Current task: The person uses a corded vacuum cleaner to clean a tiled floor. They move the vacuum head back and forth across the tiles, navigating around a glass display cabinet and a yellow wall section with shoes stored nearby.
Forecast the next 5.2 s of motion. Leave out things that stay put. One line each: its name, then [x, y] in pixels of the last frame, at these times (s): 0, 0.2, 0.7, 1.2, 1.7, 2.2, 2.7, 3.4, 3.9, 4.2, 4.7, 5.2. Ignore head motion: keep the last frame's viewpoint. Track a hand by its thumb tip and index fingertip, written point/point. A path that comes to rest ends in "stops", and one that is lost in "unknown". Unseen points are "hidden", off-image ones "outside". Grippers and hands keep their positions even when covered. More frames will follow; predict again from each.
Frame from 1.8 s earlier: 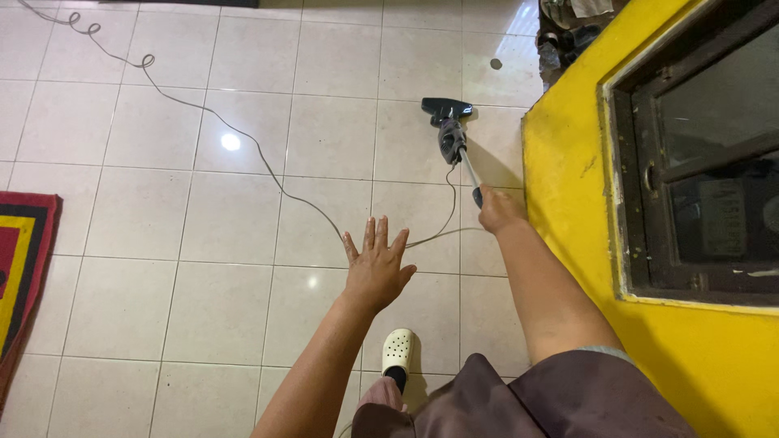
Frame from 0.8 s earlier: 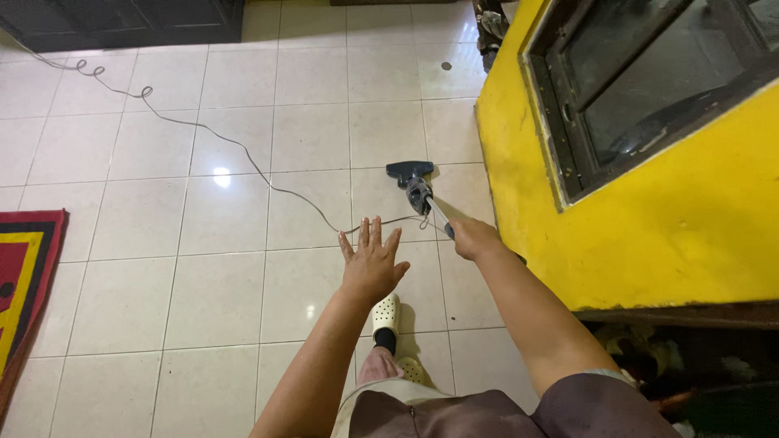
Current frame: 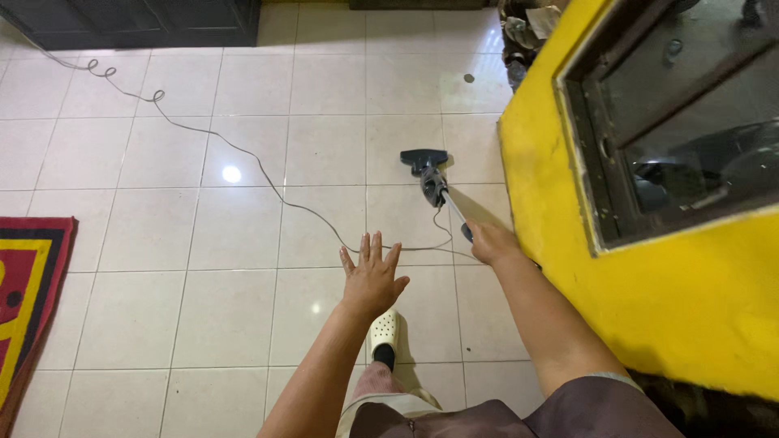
corded stick vacuum cleaner: [435, 189] [427, 158] [408, 120] [374, 131] [383, 198] [386, 265] [380, 343] [372, 410] [373, 306] [373, 256] [366, 267] [363, 369]
left hand: [406, 280]/[396, 243] [392, 247]/[383, 213] [381, 209]/[373, 179] [371, 215]/[361, 183] [373, 288]/[360, 251] [367, 383]/[352, 337] outside/[326, 436] outside outside/[330, 411] [348, 415]/[333, 369] [341, 424]/[326, 377] outside
right hand: [481, 239]/[469, 224] [469, 209]/[459, 196] [443, 171]/[435, 156] [402, 179]/[402, 176] [417, 252]/[414, 247] [424, 324]/[419, 313] [421, 409]/[413, 388] outside [412, 367]/[408, 351] [409, 313]/[406, 300] [394, 345]/[403, 345] outside

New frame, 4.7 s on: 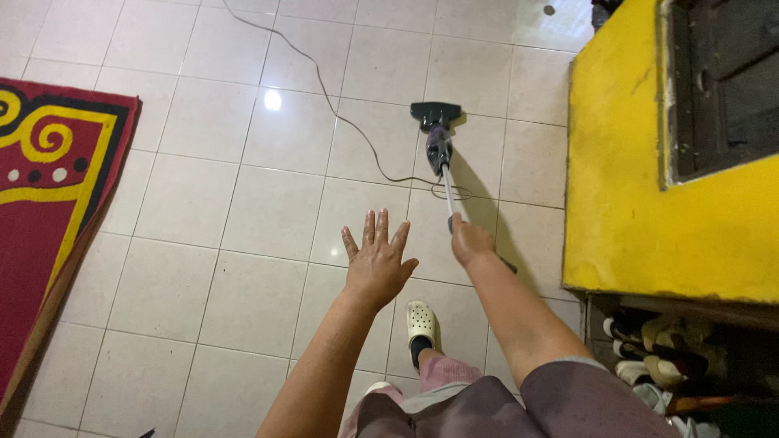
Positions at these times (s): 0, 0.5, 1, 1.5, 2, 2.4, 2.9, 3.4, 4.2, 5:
corded stick vacuum cleaner: [439, 150] [426, 240] [430, 297] [470, 295] [504, 216] [523, 164] [527, 171] [521, 255] [566, 281] [591, 192]
left hand: [415, 263]/[405, 222] [383, 346]/[379, 300] [377, 405]/[377, 355] [411, 399]/[414, 350] [463, 323]/[463, 279] [502, 265]/[496, 225] [507, 269]/[497, 228] [490, 365]/[483, 318] [526, 391]/[522, 341] [583, 322]/[568, 279]
right hand: [456, 226]/[460, 233] [440, 325]/[441, 316] [451, 363]/[455, 358] [500, 356]/[498, 338] [527, 290]/[525, 266] [554, 225]/[547, 212] [563, 230]/[557, 213] [564, 312]/[558, 297] [610, 345]/[604, 334] [635, 252]/[627, 241]

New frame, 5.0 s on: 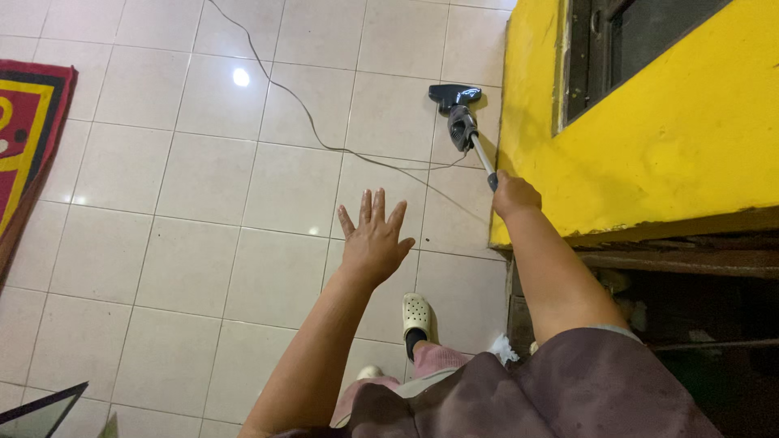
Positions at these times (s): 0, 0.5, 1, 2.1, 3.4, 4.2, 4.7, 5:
corded stick vacuum cleaner: [463, 130] [462, 193] [454, 280] [479, 383] [491, 280] [504, 275] [486, 364] [477, 405]
left hand: [412, 242]/[401, 203] [400, 311]/[388, 267] [383, 422]/[375, 374] outside outside/[452, 392] outside/[463, 394] outside outside
right hand: [503, 187]/[500, 179] [500, 256]/[500, 246] [495, 346]/[493, 336] outside/[519, 436] [525, 343]/[524, 334] [545, 348]/[544, 336] [527, 437]/[525, 415] outside

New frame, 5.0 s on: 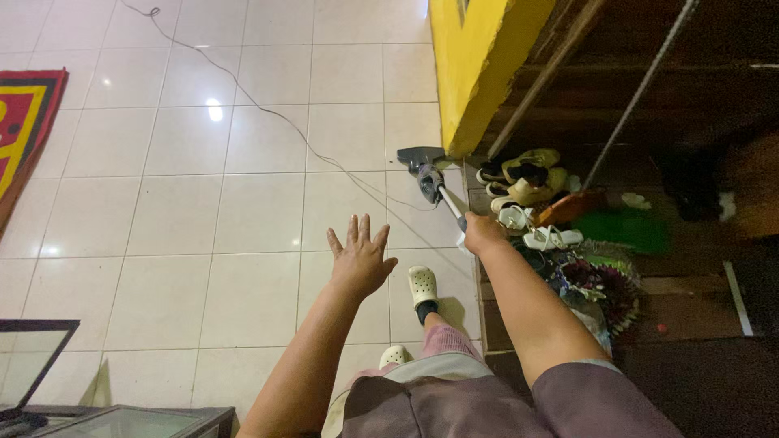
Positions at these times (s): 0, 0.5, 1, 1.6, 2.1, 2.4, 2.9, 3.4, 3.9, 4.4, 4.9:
corded stick vacuum cleaner: [431, 184] [431, 174] [429, 110] [425, 83] [430, 130] [432, 166] [432, 159] [430, 146] [427, 161] [436, 164] [439, 165]
crumpled white tissue: [463, 241] [463, 241] [463, 241] [463, 241] [463, 241] [463, 241] [463, 241] [463, 241] [464, 243] [494, 232] [545, 212]
left hand: [395, 262]/[385, 226] [400, 251]/[389, 216] [411, 176]/[399, 149] [423, 152]/[411, 128] [417, 203]/[407, 174] [416, 239]/[407, 207] [439, 250]/[437, 227] [443, 231]/[442, 220] [436, 244]/[436, 234] [447, 251]/[446, 241] [451, 251]/[450, 241]
right hand: [472, 232]/[468, 223] [473, 218]/[470, 208] [470, 159]/[465, 146] [458, 136]/[456, 127] [476, 182]/[470, 163] [472, 223]/[468, 204] [457, 252]/[459, 227] [439, 233]/[442, 220] [466, 246]/[463, 242] [510, 224]/[511, 223] [565, 218]/[576, 212]

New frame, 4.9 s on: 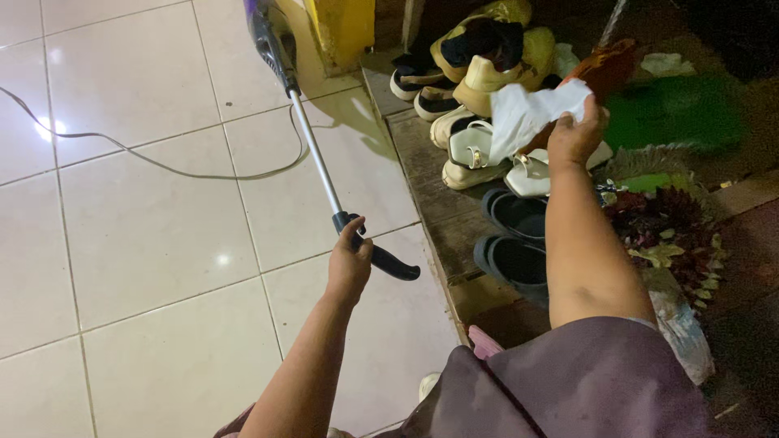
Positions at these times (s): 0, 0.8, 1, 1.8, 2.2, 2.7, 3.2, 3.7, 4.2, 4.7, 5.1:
corded stick vacuum cleaner: [278, 51] [270, 55] [259, 49] outside outside [109, 91] [236, 189] outside outside [222, 255] [233, 104]
crumpled white tissue: [528, 113] [505, 128] stops
left hand: [369, 242]/[362, 221] [381, 234]/[359, 204] [377, 222]/[317, 197] [180, 260]/[143, 193] outside unknown
right hand: [568, 113]/[589, 93] [434, 143]/[450, 110] [328, 187]/[334, 149] [291, 194]/[288, 127] [275, 195]/[293, 172] [314, 323]/[334, 290] outside/[468, 396] outside outside outside [470, 319]/[448, 265]

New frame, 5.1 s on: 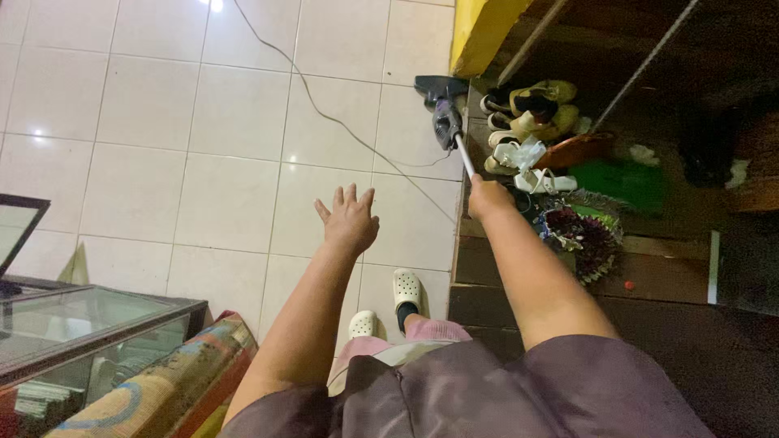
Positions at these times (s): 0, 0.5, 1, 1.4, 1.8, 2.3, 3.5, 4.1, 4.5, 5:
corded stick vacuum cleaner: [448, 127] [446, 163] [437, 220] [439, 233] [445, 180] [446, 135] [414, 248] [369, 235] [368, 167] [369, 97]
left hand: [374, 220]/[368, 189] [373, 248]/[369, 216] [359, 282]/[356, 250] [371, 282]/[369, 250] [374, 264]/[370, 233] [374, 242]/[367, 213] [338, 299]/[338, 268] [337, 294]/[325, 250] [341, 248]/[316, 198] [346, 172]/[316, 122]
right hand: [476, 192]/[476, 182] [476, 230]/[474, 217] [475, 280]/[471, 262] [483, 290]/[477, 272] [481, 244]/[479, 233] [480, 201]/[479, 187] [451, 312]/[447, 294] [402, 297]/[403, 287] [403, 239]/[405, 230] [406, 175]/[408, 164]

